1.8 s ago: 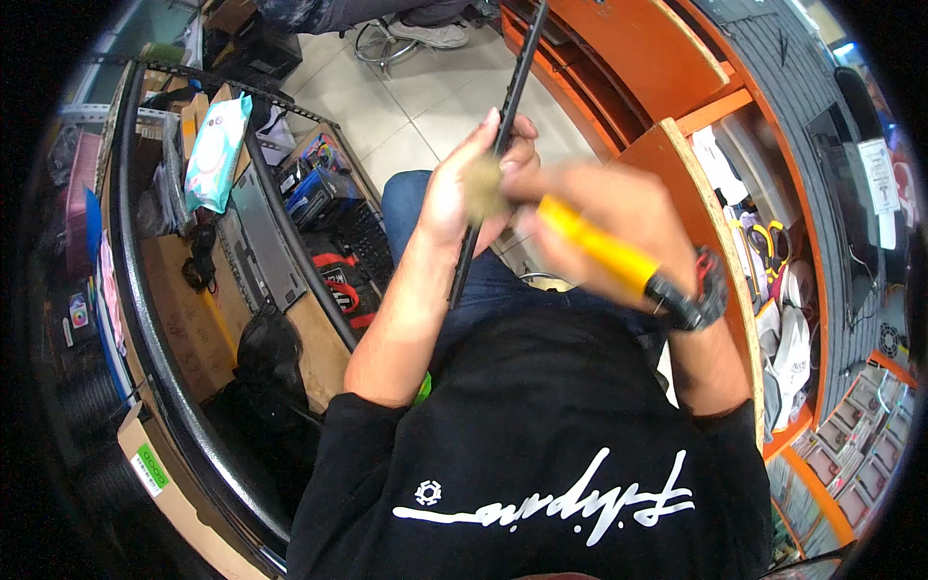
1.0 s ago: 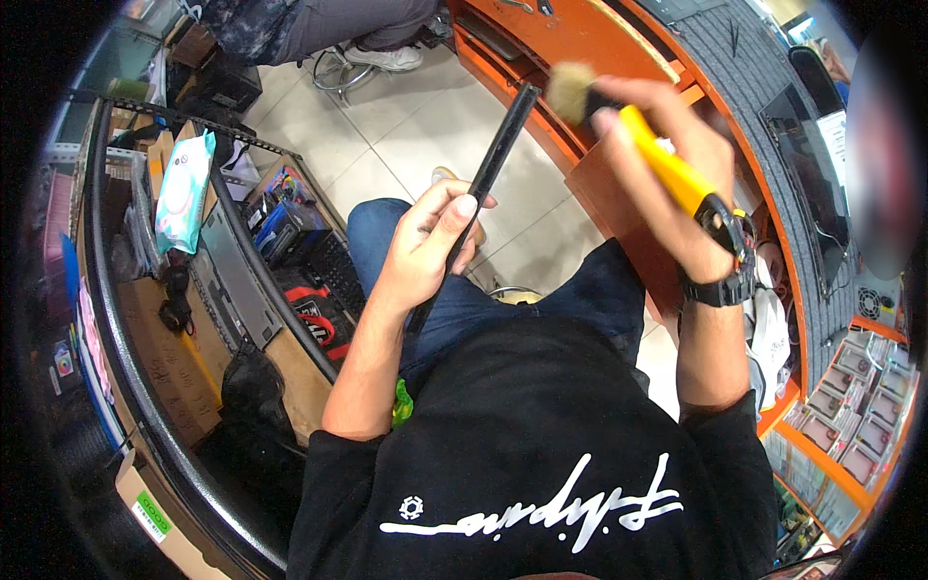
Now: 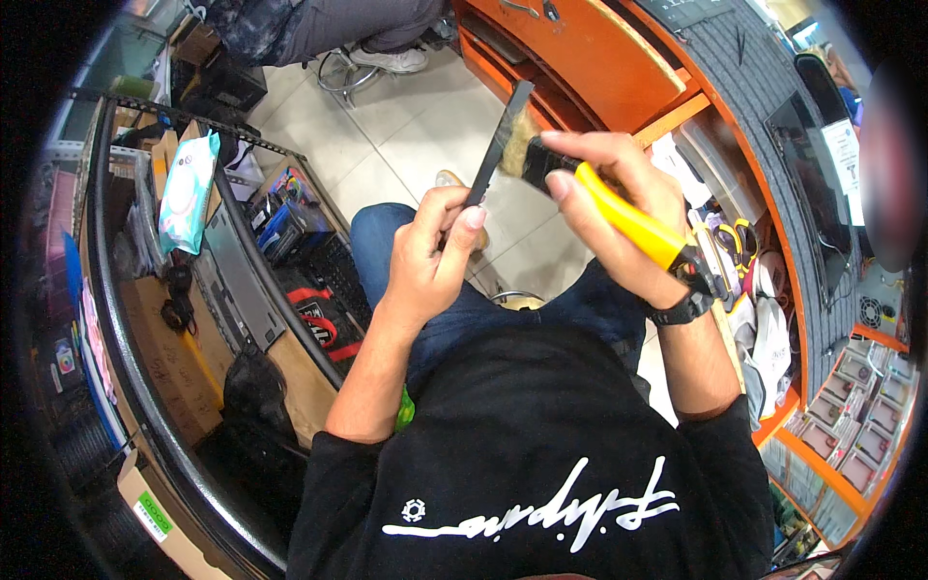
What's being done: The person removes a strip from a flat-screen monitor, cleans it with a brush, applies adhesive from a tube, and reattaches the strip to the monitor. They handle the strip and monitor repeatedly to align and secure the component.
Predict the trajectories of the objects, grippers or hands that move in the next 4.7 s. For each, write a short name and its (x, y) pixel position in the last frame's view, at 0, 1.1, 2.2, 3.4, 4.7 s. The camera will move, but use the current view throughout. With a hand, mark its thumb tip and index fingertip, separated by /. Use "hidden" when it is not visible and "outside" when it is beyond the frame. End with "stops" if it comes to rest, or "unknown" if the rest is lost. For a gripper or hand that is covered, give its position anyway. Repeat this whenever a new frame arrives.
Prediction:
long black plastic strip: (473, 203) (337, 184) (466, 226) (478, 188) (417, 151)
yellow-handled brush: (609, 206) (539, 280) (691, 216) (556, 233) (539, 301)
left hand: (479, 216)/(472, 203) (273, 156)/(318, 154) (474, 238)/(493, 216) (477, 178)/(477, 147) (378, 97)/(405, 81)
right hand: (573, 162)/(573, 125) (509, 287)/(498, 256) (632, 193)/(633, 159) (526, 216)/(526, 160) (515, 295)/(488, 263)

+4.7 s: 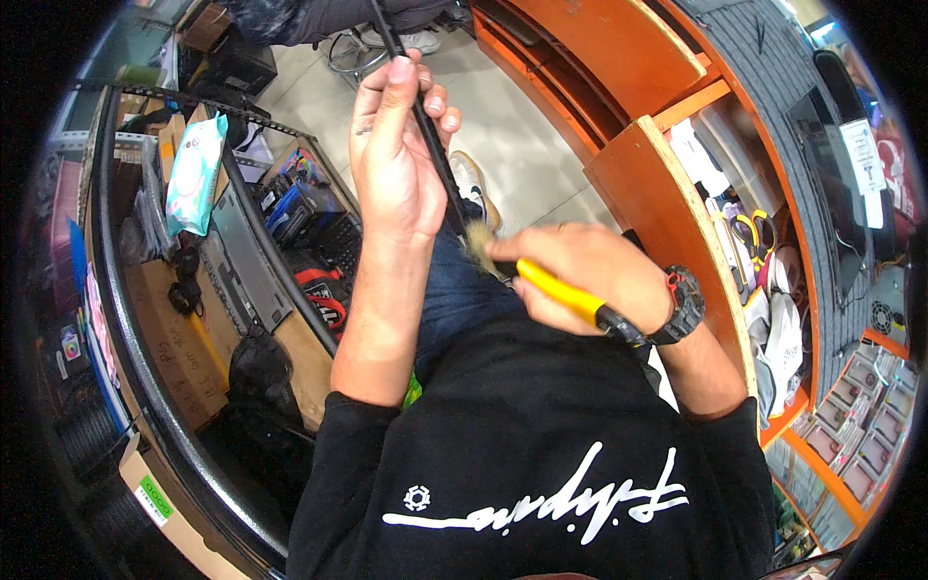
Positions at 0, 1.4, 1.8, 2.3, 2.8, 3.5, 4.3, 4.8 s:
long black plastic strip: (426, 128) (419, 138) (410, 140) (481, 140) (633, 290) (708, 251) (782, 540) (781, 555)
yellow-handled brush: (551, 286) (540, 299) (541, 299) (739, 301) (741, 249) hidden hidden hidden
orange wooden drawer: (721, 261) (721, 261) (721, 261) (721, 261) (721, 261) (760, 273) hidden hidden
left hand: (385, 72)/(413, 57) (381, 92)/(415, 64) (357, 89)/(395, 54) (437, 90)/(487, 64) (652, 340)/(649, 328) (700, 272)/(698, 271) (773, 550)/(764, 547) (772, 565)/(766, 562)
right hand: (526, 278)/(500, 245) (515, 300)/(523, 264) (524, 308)/(520, 275) (719, 292)/(733, 262) (754, 273)/(749, 235) (775, 340)/(814, 347) (553, 479)/(536, 467) (628, 537)/(615, 531)

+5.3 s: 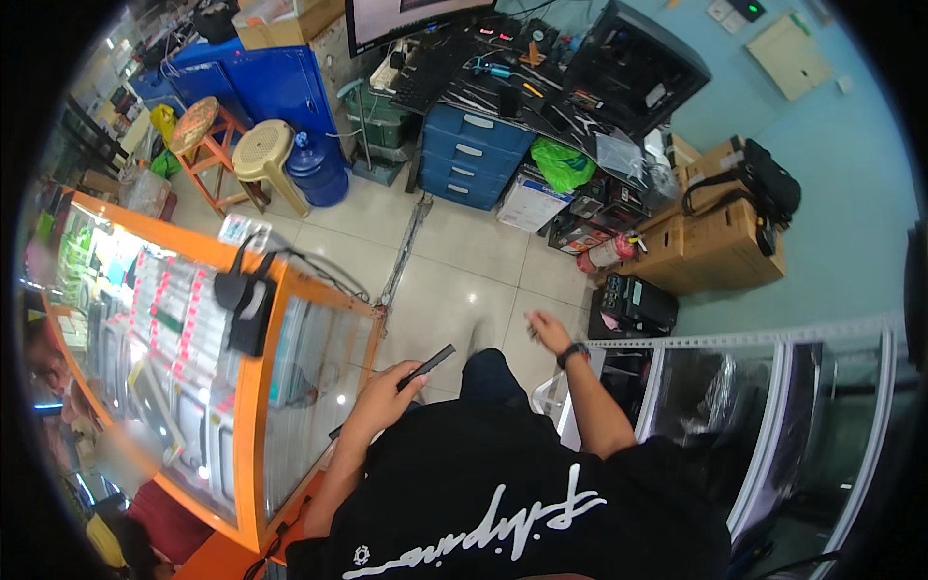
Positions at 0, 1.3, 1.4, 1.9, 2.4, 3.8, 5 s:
long black plastic strip: (396, 389) (462, 260) (457, 255) (450, 204) hidden hidden (437, 260)
blue plastic drawer: (478, 129) (468, 153) (468, 155) (478, 147) stops
left hand: (425, 380)/(419, 370) (471, 254)/(463, 261) (467, 252)/(459, 258) (456, 205)/(454, 212) (436, 257)/(432, 265) (462, 268)/(456, 278) (440, 254)/(436, 264)
right hand: (527, 314)/(526, 322) (476, 188)/(470, 188) (470, 180)/(461, 180) (535, 207)/(524, 201) (634, 176)/(624, 177) (687, 124)/(675, 117) (625, 13)/(625, 10)

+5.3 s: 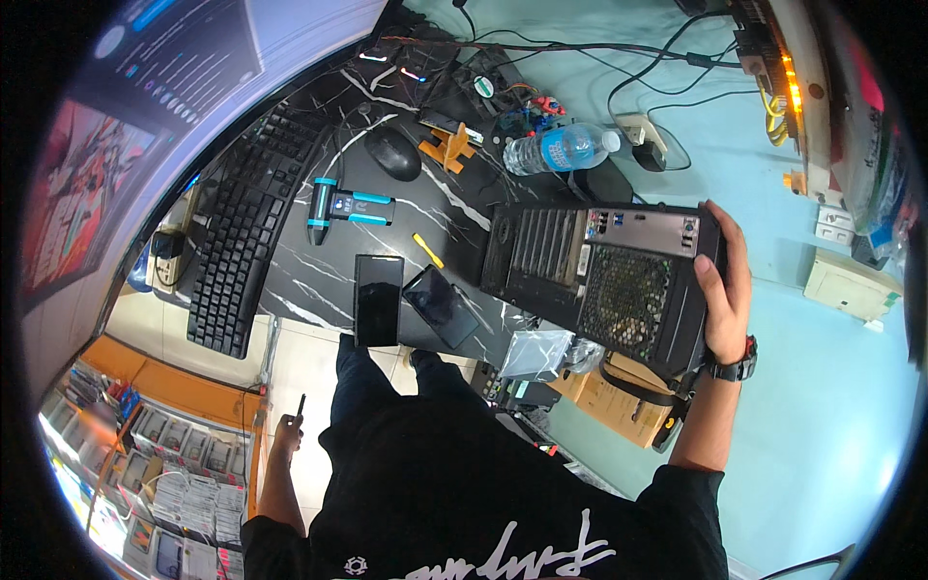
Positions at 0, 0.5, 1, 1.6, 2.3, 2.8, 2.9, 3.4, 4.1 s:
long black plastic strip: (297, 418) (290, 412) (281, 409) (308, 508) (323, 548) (324, 547) (321, 546) (325, 545) (302, 510)
blue plastic drawer: (330, 301) (330, 301) (330, 301) (330, 301) (315, 345) (310, 354) stops
blue patterned cloth: (353, 310) (353, 310) (353, 310) (353, 310) (353, 310) (342, 331) (346, 325) (336, 316) (350, 299)
left hand: (301, 416)/(297, 422) (293, 409)/(290, 415) (281, 415)/(282, 424) (307, 509)/(310, 512) (322, 552)/(327, 553) (321, 548)/(327, 549) (322, 547)/(329, 548) (326, 546)/(333, 547) (305, 512)/(309, 514)
right hand: (701, 261)/(711, 208) (703, 259)/(708, 212) (739, 246)/(749, 200) (328, 376)/(323, 362) (316, 385)/(314, 367) (342, 356)/(344, 341) (352, 332)/(350, 318) (333, 343)/(331, 320) (363, 326)/(380, 326)

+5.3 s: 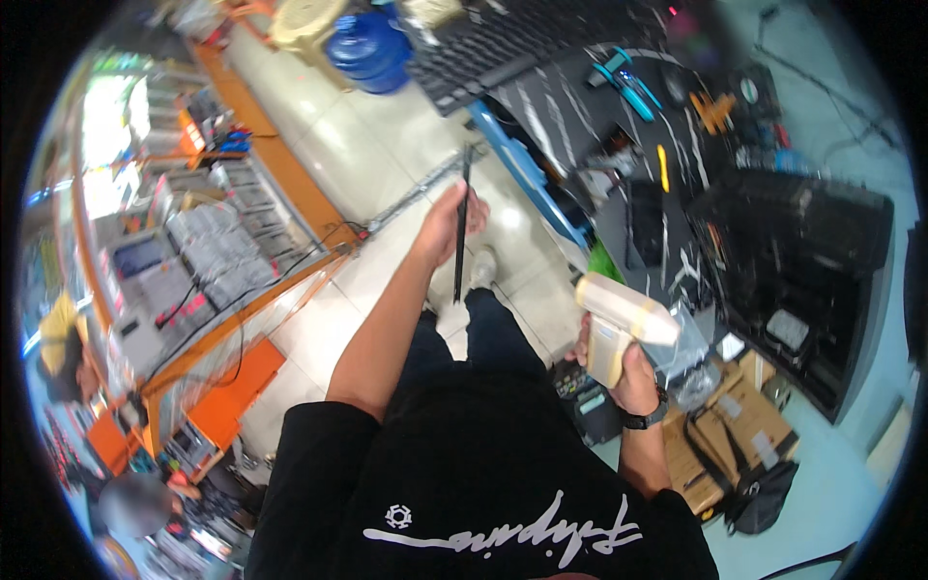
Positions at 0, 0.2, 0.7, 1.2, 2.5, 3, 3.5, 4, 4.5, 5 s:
long black plastic strip: (463, 225) (379, 314) (316, 465) (282, 481) (272, 481) (307, 517) (307, 525) (313, 522) stops
cream handheld air blower: (619, 322) (558, 309) (298, 430) (266, 488) (260, 511) (309, 542) (330, 546) (294, 546) (329, 550) (298, 551)
left hand: (458, 183)/(472, 203) (377, 278)/(398, 292) (305, 463)/(309, 452) (270, 481)/(270, 472) (275, 485)/(267, 478) (302, 515)/(296, 511) (301, 523)/(296, 519) (308, 520)/(302, 517) stops
right hand: (632, 350)/(588, 315) (562, 358)/(541, 300) (278, 423)/(305, 430) (254, 491)/(276, 486) (260, 521)/(264, 511) (306, 548)/(315, 542) (327, 551)/(332, 544) (297, 555)/(302, 546) (325, 556)/(331, 547) (298, 559)/(304, 550)

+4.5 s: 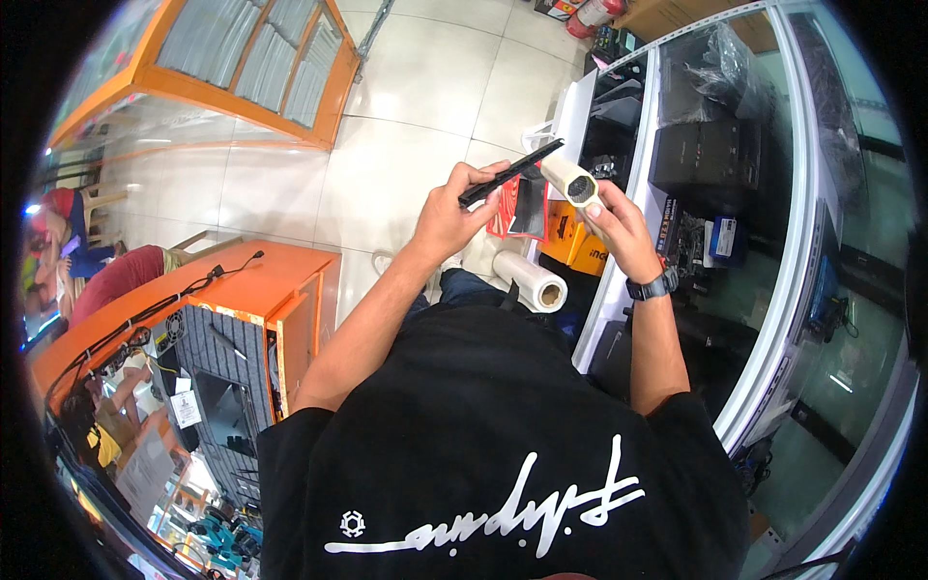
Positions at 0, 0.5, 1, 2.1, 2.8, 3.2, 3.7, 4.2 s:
long black plastic strip: (509, 173) (510, 176) (503, 175) (417, 217) (303, 415) (334, 474) (302, 483) (323, 510)
cream handheld air blower: (574, 186) (523, 241) (608, 179) (500, 143) (211, 330) (199, 334) (223, 449) (222, 464)
left hand: (497, 193)/(482, 178) (501, 195)/(489, 183) (486, 189)/(472, 181) (432, 230)/(413, 212) (306, 419)/(305, 421) (329, 468)/(330, 474) (303, 482)/(299, 482) (325, 510)/(322, 511)
right hand: (583, 210)/(572, 196) (546, 265)/(536, 233) (617, 182)/(603, 183) (500, 134)/(499, 143) (221, 324)/(201, 322) (211, 330)/(192, 329) (232, 459)/(219, 446) (228, 464)/(216, 463)

